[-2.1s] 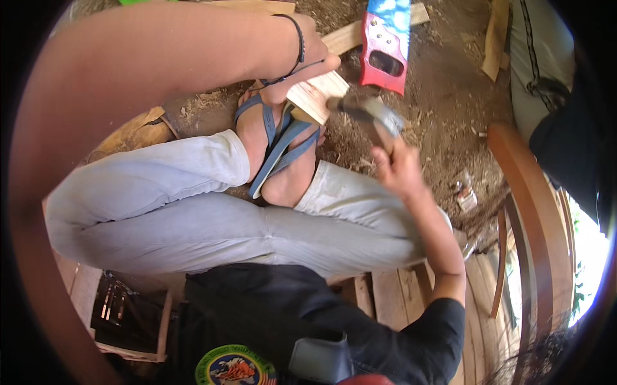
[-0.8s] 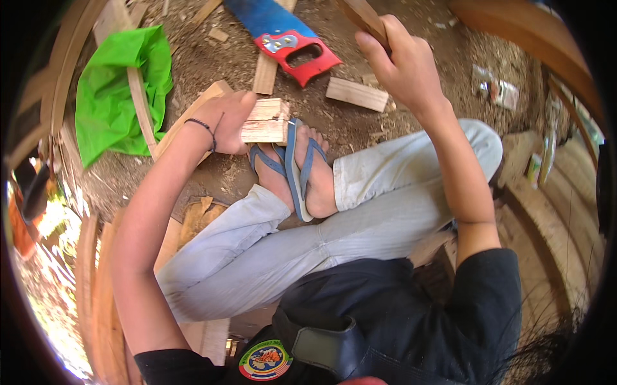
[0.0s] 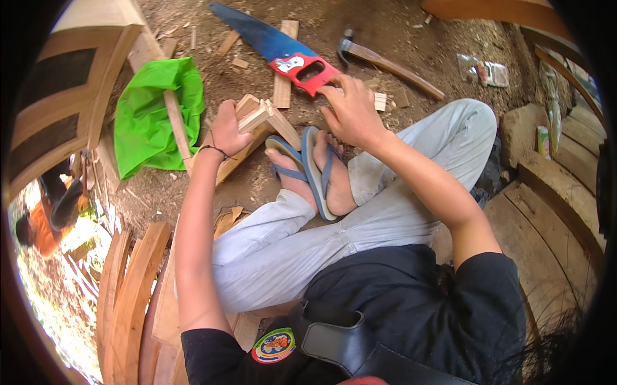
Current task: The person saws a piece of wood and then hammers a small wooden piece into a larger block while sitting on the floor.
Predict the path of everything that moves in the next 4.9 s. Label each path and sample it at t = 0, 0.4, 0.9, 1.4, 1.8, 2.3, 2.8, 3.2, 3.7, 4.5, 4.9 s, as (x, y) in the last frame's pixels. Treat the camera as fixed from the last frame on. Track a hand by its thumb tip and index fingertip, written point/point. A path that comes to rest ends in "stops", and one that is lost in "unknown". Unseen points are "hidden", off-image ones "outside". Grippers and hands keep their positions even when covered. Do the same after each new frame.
hand saw with red handle: (278, 50) (278, 50) (278, 50) (278, 50) (266, 50) outside (300, 1) stops
L-shaped joined wood piece: (264, 117) (200, 92) (185, 188) hidden hidden hidden hidden hidden hidden hidden hidden
long wooden strip: (176, 125) (176, 125) (176, 125) (176, 125) (187, 127) (183, 126) (199, 180) (222, 181) (238, 204) (165, 253) (174, 251)
left hand: (248, 131)/(236, 104) (190, 122)/(166, 105) (177, 204)/(180, 206) (158, 158)/(158, 164) (197, 151)/(191, 157) (192, 149)/(187, 156) (179, 217)/(163, 210) (197, 219)/(177, 214) (199, 227)/(188, 227) (161, 276)/(152, 277) (171, 273)/(157, 274)
right hand: (327, 108)/(324, 90) (331, 116)/(327, 104) (340, 127)/(340, 117) (340, 121)/(341, 112) (337, 88)/(323, 77) (352, 33)/(350, 23) (238, 143)/(225, 135) (284, 130)/(265, 123) (301, 177)/(301, 163) (205, 200)/(194, 187) (217, 218)/(227, 188)

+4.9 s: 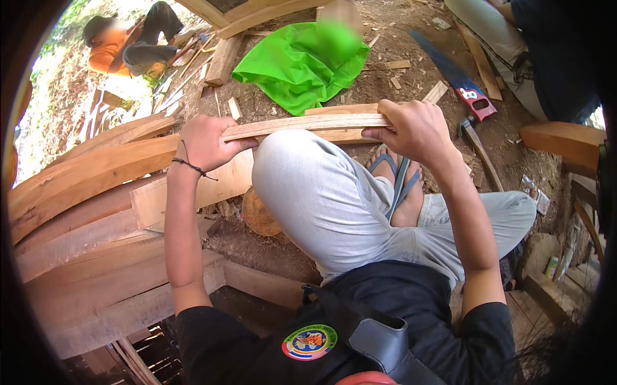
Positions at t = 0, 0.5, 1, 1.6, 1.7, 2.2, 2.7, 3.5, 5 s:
long wooden strip: (307, 122) (291, 98) (345, 75) (331, 75) (332, 73) (346, 86) (355, 102) (362, 96) (356, 86)
medium wooden slat: (434, 94) (434, 94) (434, 94) (390, 98) (380, 94) (384, 116) (378, 126) (380, 125) (402, 107)
left hand: (255, 144)/(233, 137) (231, 62)/(223, 38) (349, 86)/(343, 82) (344, 76)/(343, 76) (347, 77)/(346, 75) (362, 88)/(354, 76) (373, 109)/(370, 96) (374, 95)/(374, 83) (370, 94)/(359, 76)
right hand: (368, 132)/(395, 122) (347, 171)/(362, 150) (379, 118)/(382, 127) (400, 126)/(405, 105) (394, 131)/(394, 102) (411, 143)/(399, 119) (403, 149)/(393, 127) (403, 153)/(397, 126) (419, 135)/(411, 111)

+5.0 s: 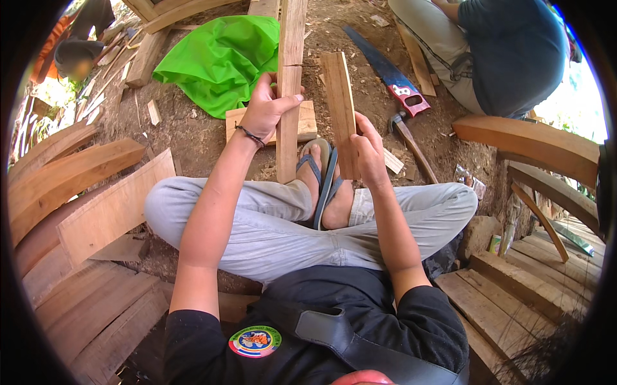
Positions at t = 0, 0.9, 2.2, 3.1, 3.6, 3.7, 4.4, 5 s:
long wooden strip: (288, 89) (295, 102) (289, 108) (286, 99) (278, 93) (277, 96) (273, 118) (260, 107)
medium wooden slat: (341, 114) (340, 66) (329, 52) (324, 56) (332, 112) (340, 122) (325, 132) (344, 103)
left hand: (300, 94)/(288, 75) (305, 87)/(274, 41) (276, 70)/(270, 35) (253, 53)/(249, 26) (249, 68)/(243, 50) (260, 74)/(252, 54) (228, 69)/(241, 75) (221, 58)/(228, 61)
right hand: (352, 137)/(344, 112) (384, 99)/(363, 68) (371, 68)/(333, 46) (350, 86)/(353, 67) (329, 147)/(337, 135) (335, 150)/(339, 143) (337, 160)/(340, 148) (355, 131)/(368, 114)

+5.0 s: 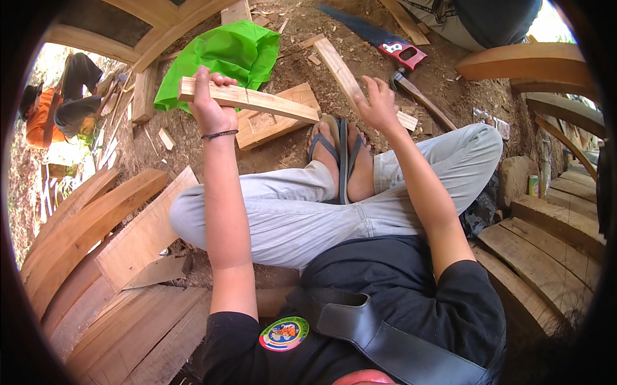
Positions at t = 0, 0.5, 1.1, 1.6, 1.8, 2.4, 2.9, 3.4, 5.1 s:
long wooden strip: (251, 100) (274, 110) (285, 103) (289, 112) (287, 106) (287, 111) (292, 111) (315, 89) (358, 116)
short wooden block: (405, 120) (405, 120) (405, 120) (405, 120) (405, 120) (405, 120) (388, 112) (383, 75) (385, 59)
left hand: (199, 69)/(208, 70) (214, 69)/(234, 79) (284, 77)/(280, 81) (301, 103)/(293, 102) (296, 102)/(285, 101) (298, 94)/(293, 95) (306, 110)/(295, 97) (322, 107)/(309, 91) (369, 109)/(366, 89)
right hand: (357, 99)/(366, 79) (314, 145)/(315, 114) (307, 154)/(314, 136) (368, 110)/(374, 107) (422, 102)/(432, 95) (424, 107)/(435, 99) (393, 123)/(397, 110) (380, 71)/(380, 72) (359, 67)/(370, 62)

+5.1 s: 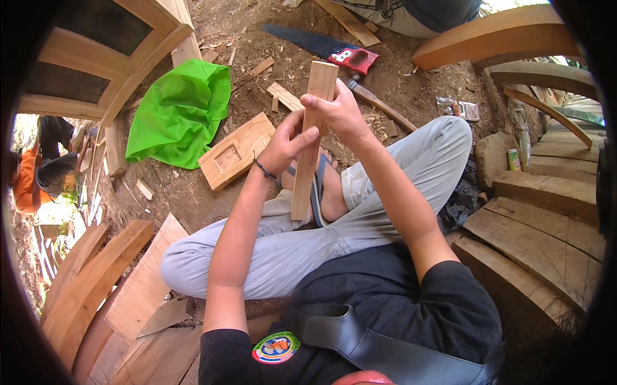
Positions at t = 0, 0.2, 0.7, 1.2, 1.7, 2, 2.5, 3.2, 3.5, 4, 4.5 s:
hand saw with red handle: (323, 46) (323, 46) (323, 46) (323, 46) (323, 46) (323, 46) (323, 46) (333, 44) (309, 51) (286, 2) (471, 16)
long wooden strip: (310, 144) (304, 145) (295, 145) (280, 108) (317, 109) (357, 103) (363, 99) (214, 35) (187, 51) (126, 54) (171, 100)
short wooden block: (322, 85) (311, 86) (238, 89) (241, 89) (249, 107) (285, 140) (290, 142) (206, 68) (181, 95) (164, 136) (206, 164)
left hand: (320, 135)/(316, 113) (312, 126)/(310, 108) (241, 110)/(254, 91) (254, 113)/(261, 93) (218, 131)/(211, 82) (292, 163)/(289, 116) (301, 155)/(291, 132) (205, 54)/(211, 58) (174, 81)/(186, 82) (131, 139)/(166, 110) (186, 163)/(211, 144)
right hand: (300, 97)/(313, 85) (289, 101)/(304, 85) (280, 125)/(287, 110) (272, 132)/(290, 100) (295, 117)/(294, 101) (304, 139)/(300, 131) (313, 143)/(307, 138) (378, 64)/(372, 59) (357, 78)/(353, 72) (287, 15)/(291, 20) (511, 59)/(482, 38)

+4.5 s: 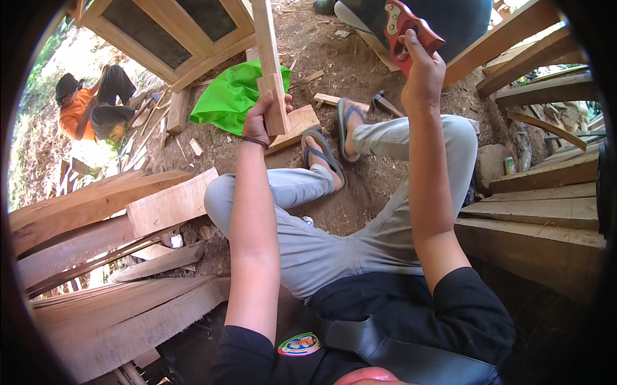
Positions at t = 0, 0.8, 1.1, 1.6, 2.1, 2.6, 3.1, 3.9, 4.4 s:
hand saw with red handle: (390, 24) (358, 90) (359, 90) (368, 90) (392, 64) (330, 94) (329, 104) (333, 114) (332, 113)
long wooden strip: (269, 60) (295, 104) (295, 101) (284, 105) (311, 93) (319, 108) (323, 116) stops
short wooden block: (274, 104) (278, 127) (287, 135) (281, 145) (290, 120) (301, 126) (300, 130) (298, 126) (302, 121)
left hand: (267, 92)/(281, 93) (284, 132)/(275, 124) (294, 130)/(289, 131) (278, 128)/(289, 132) (296, 127)/(285, 119) (307, 128)/(306, 127) (303, 133)/(301, 131) (297, 131)/(293, 122) (294, 122)/(294, 125)
right hand: (409, 34)/(403, 33) (374, 96)/(375, 105) (382, 94)/(386, 104) (381, 94)/(386, 100) (401, 85)/(402, 92) (346, 119)/(350, 120) (344, 132)/(349, 131) (345, 146)/(349, 139) (342, 144)/(347, 142)

